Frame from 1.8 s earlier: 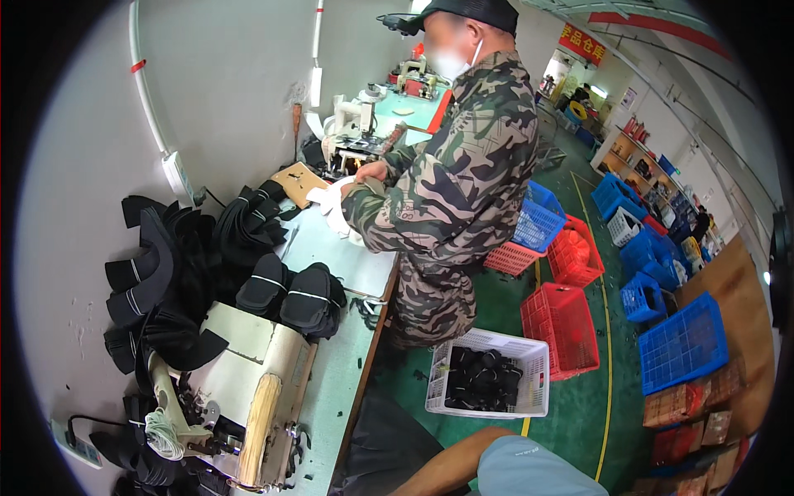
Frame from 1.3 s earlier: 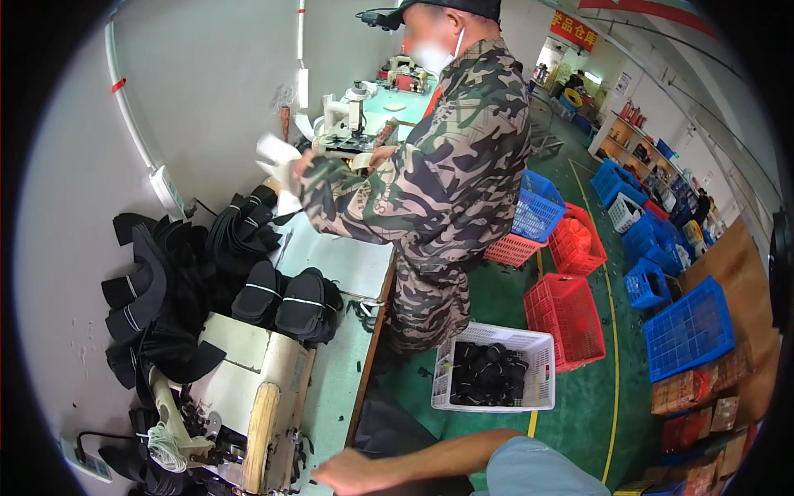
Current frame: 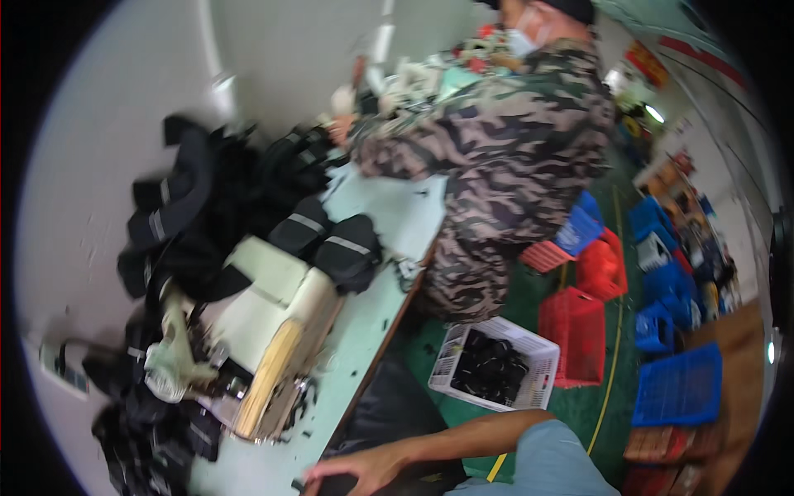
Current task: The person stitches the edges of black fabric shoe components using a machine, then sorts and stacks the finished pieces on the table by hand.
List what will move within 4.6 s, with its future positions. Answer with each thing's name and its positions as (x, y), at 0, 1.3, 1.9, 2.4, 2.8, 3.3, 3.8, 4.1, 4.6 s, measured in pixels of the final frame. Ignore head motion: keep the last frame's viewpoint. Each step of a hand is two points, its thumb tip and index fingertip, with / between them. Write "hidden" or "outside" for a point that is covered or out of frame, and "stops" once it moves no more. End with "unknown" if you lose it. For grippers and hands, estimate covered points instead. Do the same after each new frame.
stack of black fabric pieces: (330, 485) hidden hidden hidden (315, 462) (316, 483) outside (292, 492) (310, 475)
left hand: outside/(320, 475) (275, 492)/(284, 474) (297, 492)/(285, 470) (331, 478)/(287, 454) (334, 477)/(262, 459) (311, 473)/(304, 445) outside/(301, 484) outside/(305, 486) outside/(285, 477)
right hand: outside/(304, 468) outside/(286, 444) outside/(282, 467) (331, 478)/(320, 451) (320, 473)/(312, 440) outside (338, 493)/(322, 481) outside/(287, 465) (324, 478)/(290, 454)

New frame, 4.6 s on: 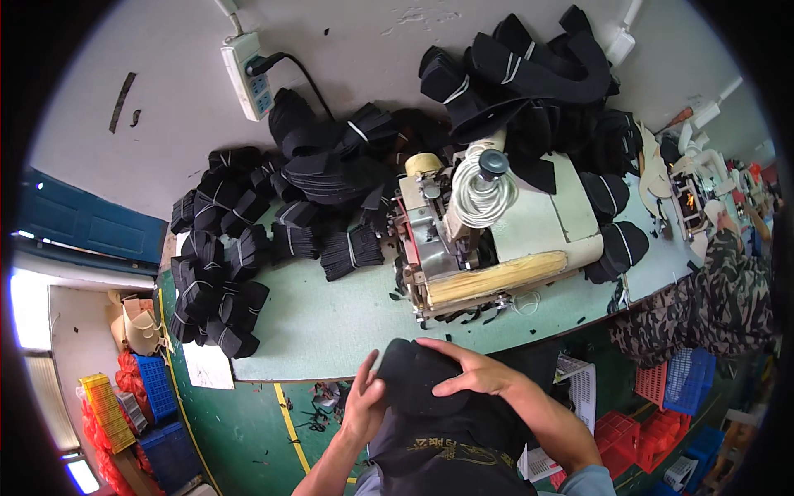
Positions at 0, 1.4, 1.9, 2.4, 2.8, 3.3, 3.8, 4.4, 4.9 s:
stack of black fabric pieces: (418, 377) (292, 364) (308, 369) (288, 387) (293, 370) (299, 371) (301, 373) (287, 371) (304, 359)
black fabric piece: hidden hidden hidden (307, 330) (300, 313) (300, 313) (300, 313) hidden hidden
black fabric piece: hidden hidden hidden hidden hidden hidden (302, 370) (295, 312) (295, 312)
left hand: (386, 384)/(380, 353) (279, 374)/(275, 354) (300, 378)/(284, 355) (279, 397)/(266, 381) (322, 387)/(260, 370) (291, 377)/(279, 357) (295, 380)/(278, 365) (311, 383)/(253, 376) (302, 366)/(271, 354)
right hand: (435, 392)/(418, 344) (366, 311)/(371, 294) (321, 364)/(339, 362) (314, 328)/(320, 304) (305, 371)/(320, 340) (347, 323)/(364, 290) (320, 362)/(340, 362) (299, 382)/(317, 351) (359, 330)/(363, 332)

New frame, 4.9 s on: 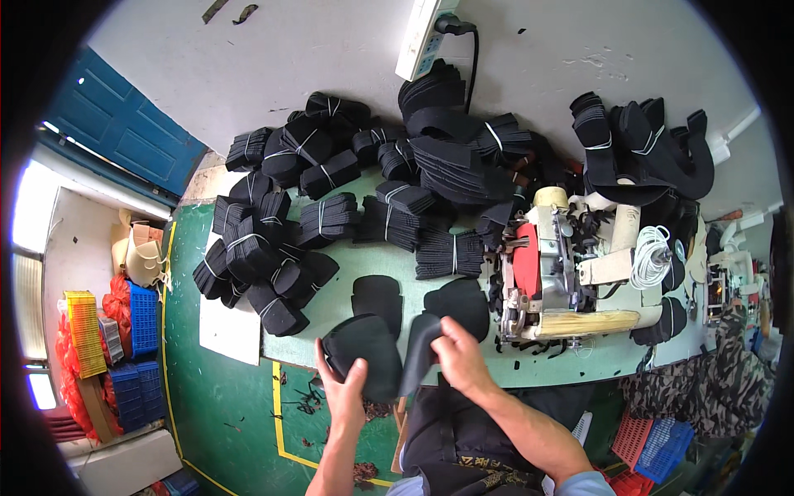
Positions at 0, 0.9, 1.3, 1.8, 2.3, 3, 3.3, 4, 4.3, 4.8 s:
stack of black fabric pieces: (362, 356) (345, 366) (322, 379) (366, 363) (366, 363) (339, 370) (366, 352) (363, 363) (333, 368) (351, 359)
black fabric piece: (418, 353) (450, 308) (450, 308) hidden hidden hidden hidden hidden hidden hidden
black fabric piece: hidden (359, 366) (375, 307) (375, 300) (375, 300) hidden hidden hidden hidden hidden
black fabric piece: hidden hidden hidden (436, 325) (455, 313) (455, 313) (455, 313) hidden hidden hidden
black fabric piece: hidden hidden hidden hidden (382, 362) (377, 294) (377, 294) (377, 294) (377, 294) hidden
black fabric piece: hidden hidden hidden hidden hidden hidden hidden (373, 363) (375, 343) (382, 304)
left hand: (365, 364)/(319, 340) (344, 374)/(328, 343) (320, 389)/(287, 367) (372, 370)/(322, 336) (363, 371)/(329, 337) (349, 380)/(296, 359) (389, 376)/(316, 343) (362, 368)/(329, 340) (335, 370)/(309, 352) (370, 380)/(329, 348)
right hand: (435, 339)/(439, 341) (376, 356)/(388, 356) (379, 320)/(394, 291) (432, 325)/(441, 308) (395, 354)/(406, 358) (360, 359)/(376, 329) (393, 355)/(403, 342) (388, 353)/(401, 352) (391, 329)/(401, 324) (357, 370)/(371, 354)

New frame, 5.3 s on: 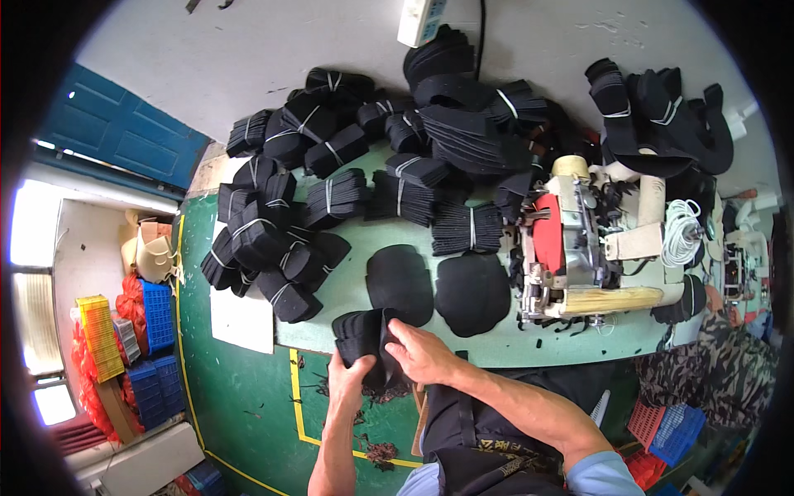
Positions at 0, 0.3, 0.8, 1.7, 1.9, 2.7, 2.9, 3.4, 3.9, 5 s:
stack of black fabric pieces: (366, 342) (356, 345) (351, 349) (374, 343) (388, 344) (356, 345) (378, 344) (366, 343) (348, 342) (378, 346)
black fabric piece: (390, 347) (460, 294) (468, 294) hidden hidden hidden hidden hidden hidden hidden
black fabric piece: hidden hidden (390, 347) (396, 279) (396, 279) hidden hidden hidden hidden hidden
black fabric piece: hidden hidden hidden hidden (397, 343) (393, 285) (393, 285) (393, 285) (393, 285) hidden
black fabric piece: hidden hidden hidden hidden hidden hidden hidden (383, 344) (460, 296) (466, 293)
left hand: (369, 357)/(358, 338) (352, 357)/(346, 331) (359, 355)/(346, 331) (373, 350)/(361, 326) (388, 351)/(373, 327) (374, 363)/(344, 344) (398, 365)/(368, 338) (368, 358)/(352, 329) (351, 356)/(337, 328) (401, 371)/(355, 340)
right hand: (388, 344)/(392, 334) (468, 294)/(482, 279) (399, 342)/(416, 343) (467, 298)/(485, 266) (418, 334)/(435, 325) (373, 352)/(393, 331) (379, 357)/(399, 345) (430, 331)/(428, 329) (463, 307)/(479, 273) (381, 358)/(397, 342)

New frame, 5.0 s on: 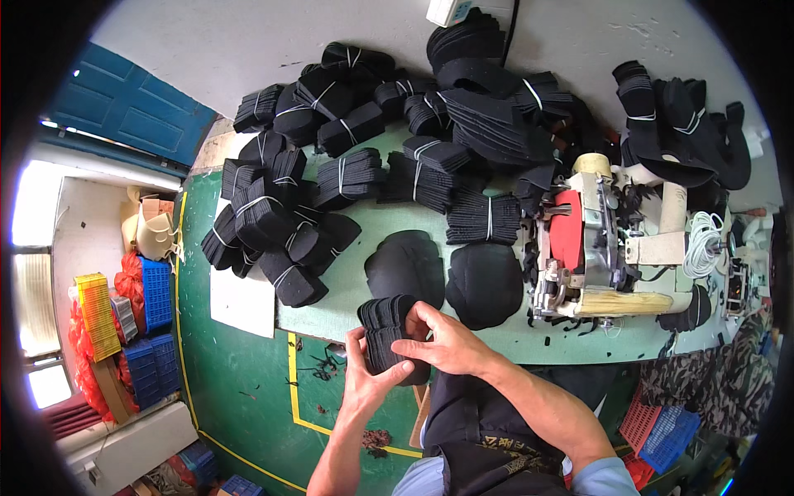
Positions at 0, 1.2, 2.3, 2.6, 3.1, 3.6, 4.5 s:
stack of black fabric pieces: (390, 332) (384, 326) (395, 328) (367, 323) (348, 326) (388, 329) (383, 325)
black fabric piece: hidden hidden hidden (439, 311) (489, 281) stops
black fabric piece: hidden hidden hidden hidden (401, 309) (412, 264) (412, 264)
left hand: (412, 360)/(365, 324) (380, 339)/(372, 305) (400, 347)/(386, 318) (357, 337)/(353, 306) (368, 339)/(352, 312) (401, 353)/(378, 321) (379, 340)/(377, 314)
right hand: (393, 346)/(410, 329) (455, 311)/(471, 291) (403, 340)/(412, 342) (467, 311)/(474, 301) (410, 308)/(426, 294) (394, 342)/(402, 342) (419, 337)/(423, 334)

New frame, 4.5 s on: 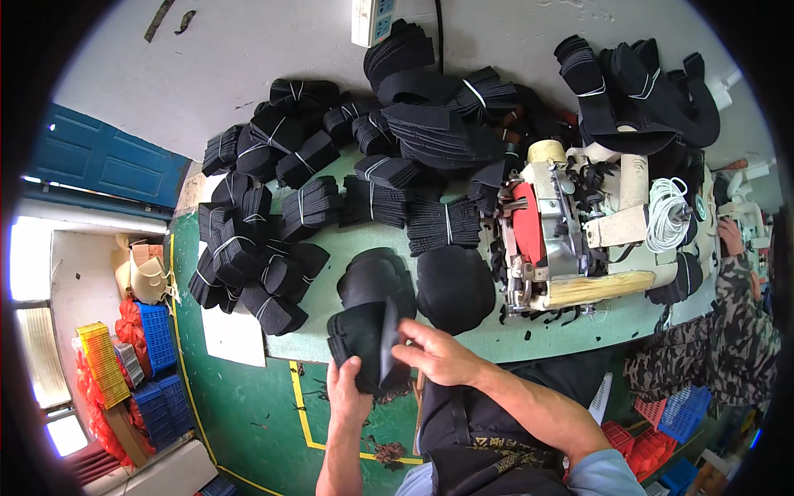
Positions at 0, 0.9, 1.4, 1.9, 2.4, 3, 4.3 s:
stack of black fabric pieces: (360, 343) (338, 351) (366, 352) (375, 352) (343, 344) (356, 343) (325, 344)
black fabric piece: (391, 341) (454, 289) (454, 289) (454, 289) hidden hidden hidden
left hand: (357, 358)/(354, 334) (353, 367)/(334, 341) (382, 374)/(363, 345) (375, 370)/(374, 351) (342, 355)/(330, 328) (373, 364)/(353, 343) (343, 356)/(332, 337)
right hand: (391, 351)/(396, 348) (366, 336)/(383, 318) (374, 362)/(380, 360) (377, 362)/(383, 363) (448, 302)/(467, 272) (356, 356)/(368, 343) (385, 324)/(404, 314)

